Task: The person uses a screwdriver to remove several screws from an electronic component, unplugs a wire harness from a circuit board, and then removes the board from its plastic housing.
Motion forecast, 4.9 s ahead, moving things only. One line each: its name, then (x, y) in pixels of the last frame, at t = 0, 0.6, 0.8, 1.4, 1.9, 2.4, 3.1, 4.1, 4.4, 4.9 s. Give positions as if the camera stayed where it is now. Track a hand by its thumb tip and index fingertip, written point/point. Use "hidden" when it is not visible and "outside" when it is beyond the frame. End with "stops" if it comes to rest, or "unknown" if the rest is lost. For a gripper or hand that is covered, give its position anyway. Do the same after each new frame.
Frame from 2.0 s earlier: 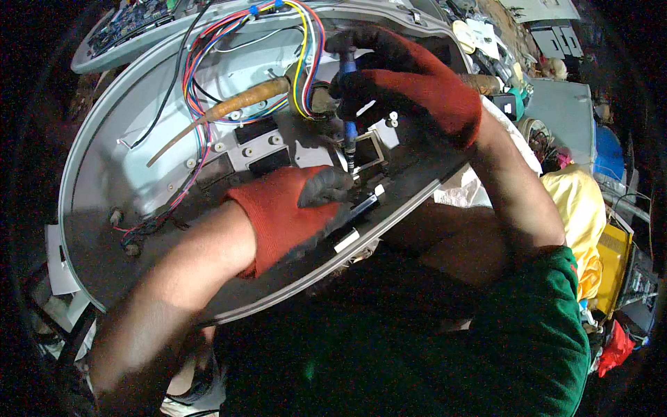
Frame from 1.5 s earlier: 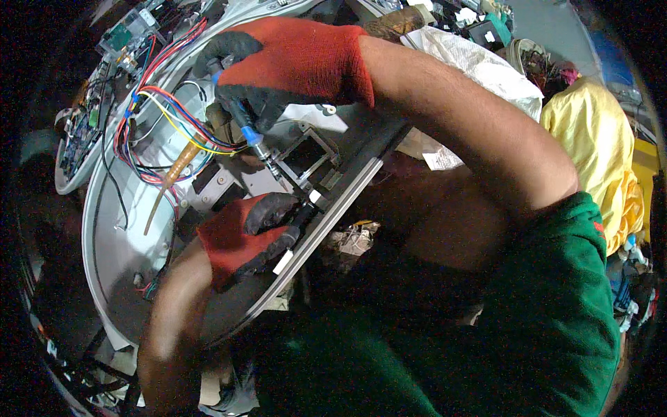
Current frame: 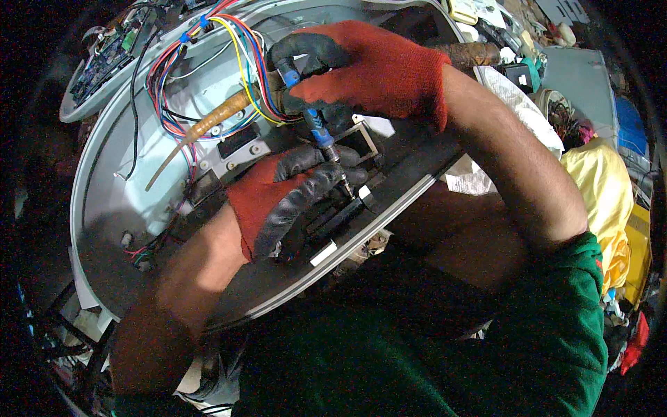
blue and black screwdriver: (314, 122) (301, 133) (303, 128) (307, 124) (294, 130) (299, 126) (346, 67) (308, 134) (305, 136) (298, 136)
left hand: (332, 170)/(351, 160) (320, 161)/(325, 144) (325, 158)/(327, 142) (339, 168)/(343, 148) (325, 163)/(327, 149) (333, 189)/(334, 167) (321, 169)/(321, 149) (323, 175)/(341, 163) (321, 175)/(338, 161) (320, 174)/(329, 163)
right hand: (296, 100)/(277, 70) (273, 100)/(263, 88) (272, 96)/(262, 83) (283, 91)/(266, 63) (266, 99)/(248, 67) (274, 97)/(262, 60) outside (284, 105)/(287, 77) (278, 111)/(277, 70) (267, 109)/(252, 84)

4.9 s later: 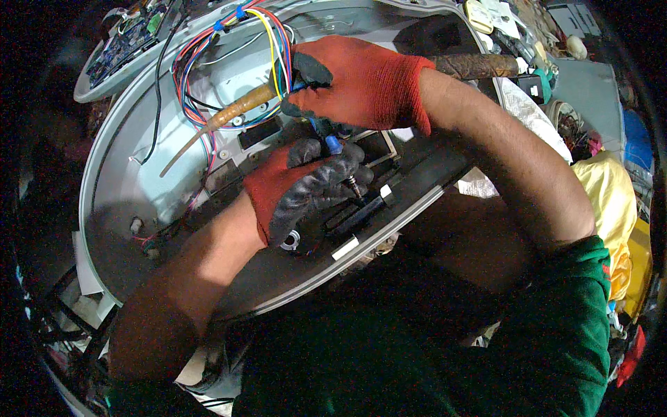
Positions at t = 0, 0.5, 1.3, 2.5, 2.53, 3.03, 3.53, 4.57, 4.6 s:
blue and black screwdriver: (323, 131) (319, 132) (321, 130) (370, 96) (377, 98) (383, 90) (428, 103) (387, 97) (391, 98)
left hand: (343, 170)/(352, 160) (342, 161)/(341, 149) (338, 158)/(338, 148) (354, 194)/(360, 181) (353, 192)/(358, 179) (308, 142)/(305, 135) (307, 237)/(327, 211) (290, 233)/(304, 177) (292, 240)/(306, 179)
right hand: (294, 103)/(279, 77) (294, 108)/(279, 86) (295, 107)/(278, 89) (358, 32)/outside (368, 37)/outside (429, 52)/(363, 10) (468, 61)/(410, 26) (383, 29)/(348, 2) (382, 27)/(349, 2)

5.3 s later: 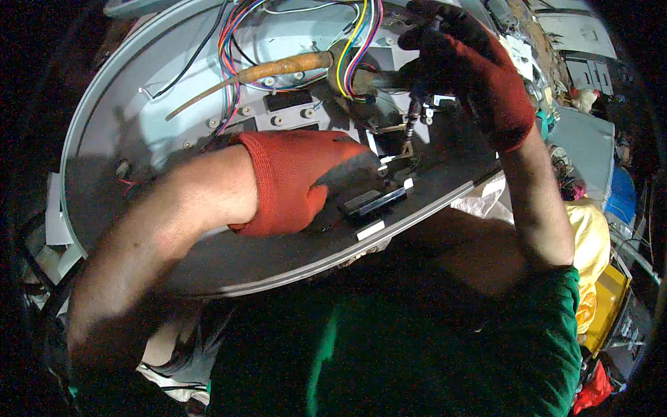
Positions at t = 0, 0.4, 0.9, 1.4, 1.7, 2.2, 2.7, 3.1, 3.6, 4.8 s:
blue and black screwdriver: (422, 83) (400, 120) (353, 111) (383, 105) (377, 110) (372, 112) (372, 111) (362, 113) (361, 108) (354, 113)
left hand: (326, 187)/(364, 160) (365, 168)/(369, 161) (350, 174)/(361, 166) (346, 218)/(359, 189) (357, 181)/(370, 173) (360, 182)/(369, 182) (368, 163)/(376, 168) (365, 143)/(375, 148) (375, 146)/(375, 143) (371, 155)/(363, 147)
right hand: (443, 33)/(415, 19) (432, 100)/(423, 39) (358, 89)/(348, 30) (384, 72)/(376, 43) (375, 79)/(369, 33) (373, 81)/(364, 44) (356, 89)/(354, 54) (344, 87)/(339, 66) (345, 77)/(329, 66) (348, 83)/(329, 55)

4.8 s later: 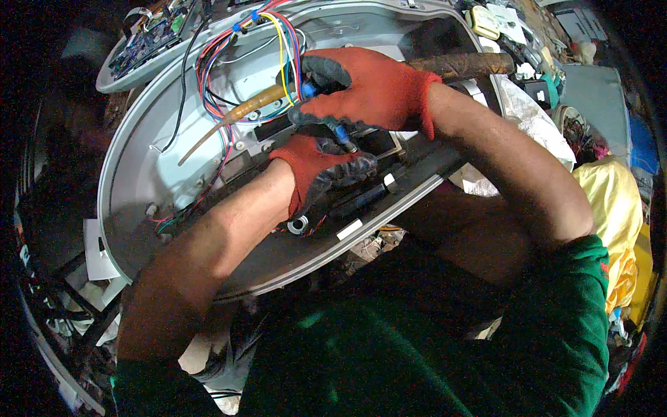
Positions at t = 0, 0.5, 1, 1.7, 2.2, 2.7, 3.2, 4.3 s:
blue and black screwdriver: (332, 125) (333, 122) (340, 107) (388, 100) hidden hidden hidden hidden
black rectangular module with white label and wires: (347, 196) (347, 196) (347, 196) (360, 188) (293, 163) (117, 395) (82, 385) hidden
left hand: (360, 159)/(357, 154) (367, 176)/(373, 171) (364, 171)/(359, 156) (346, 194)/(348, 170) (274, 121)/(282, 85) (81, 187)/(60, 113) (103, 245)/(135, 131) (153, 256)/(108, 127)
right hand: (312, 102)/(293, 82) (324, 99)/(293, 72) (329, 88)/(306, 41) (354, 76)/(325, 39) (365, 116)/(340, 102) (245, 262)/(218, 174) (245, 239)/(218, 157) (258, 306)/(243, 246)

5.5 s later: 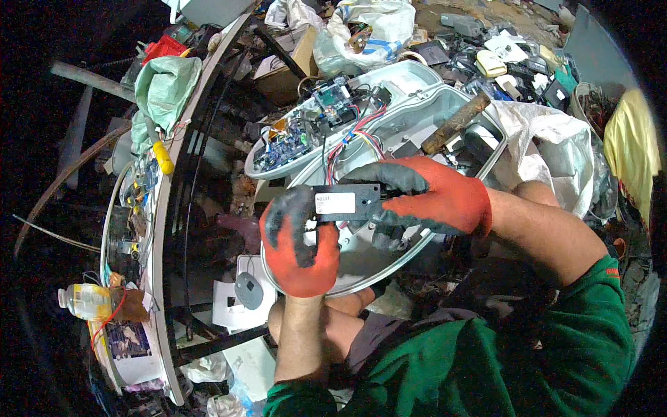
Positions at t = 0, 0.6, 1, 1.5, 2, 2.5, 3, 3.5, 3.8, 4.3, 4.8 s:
left hand: (321, 224)/(307, 195) (325, 224)/(299, 190) (324, 229)/(300, 192) (323, 230)/(298, 193) (323, 233)/(298, 195) (318, 230)/(294, 194) (319, 230)/(294, 195) (326, 230)/(300, 195) (320, 229)/(295, 195) (321, 237)/(299, 196) (319, 241)/(299, 198)

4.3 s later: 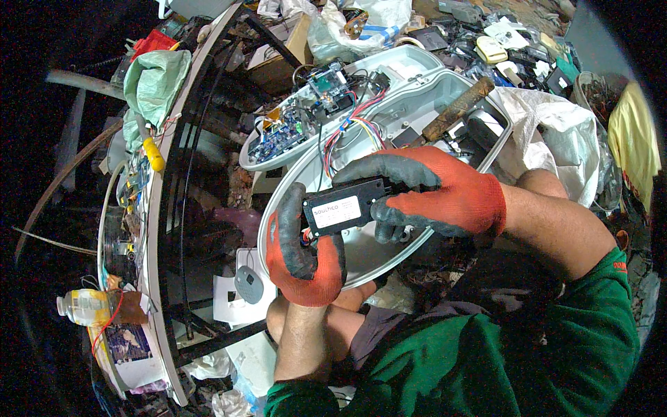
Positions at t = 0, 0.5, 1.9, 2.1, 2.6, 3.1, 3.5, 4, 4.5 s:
black rectangular module with white label and wires: (345, 206) (345, 206) (343, 208) (344, 209) (344, 209) (374, 166) (376, 143) (361, 181) (345, 193)
left hand: (319, 232)/(293, 189) (316, 236)/(293, 190) (312, 236)/(291, 198) (313, 235)/(290, 198) (319, 234)/(285, 195) (332, 229)/(328, 206) (309, 232)/(319, 228) (344, 222)/(328, 190) (329, 219)/(317, 195)
right hand: (390, 211)/(345, 179) (388, 211)/(345, 178) (388, 213)/(343, 181) (389, 214)/(345, 182) (387, 217)/(344, 185) (396, 179)/(370, 149) (392, 135)/(373, 128) (388, 178)/(354, 148) (381, 196)/(348, 155)

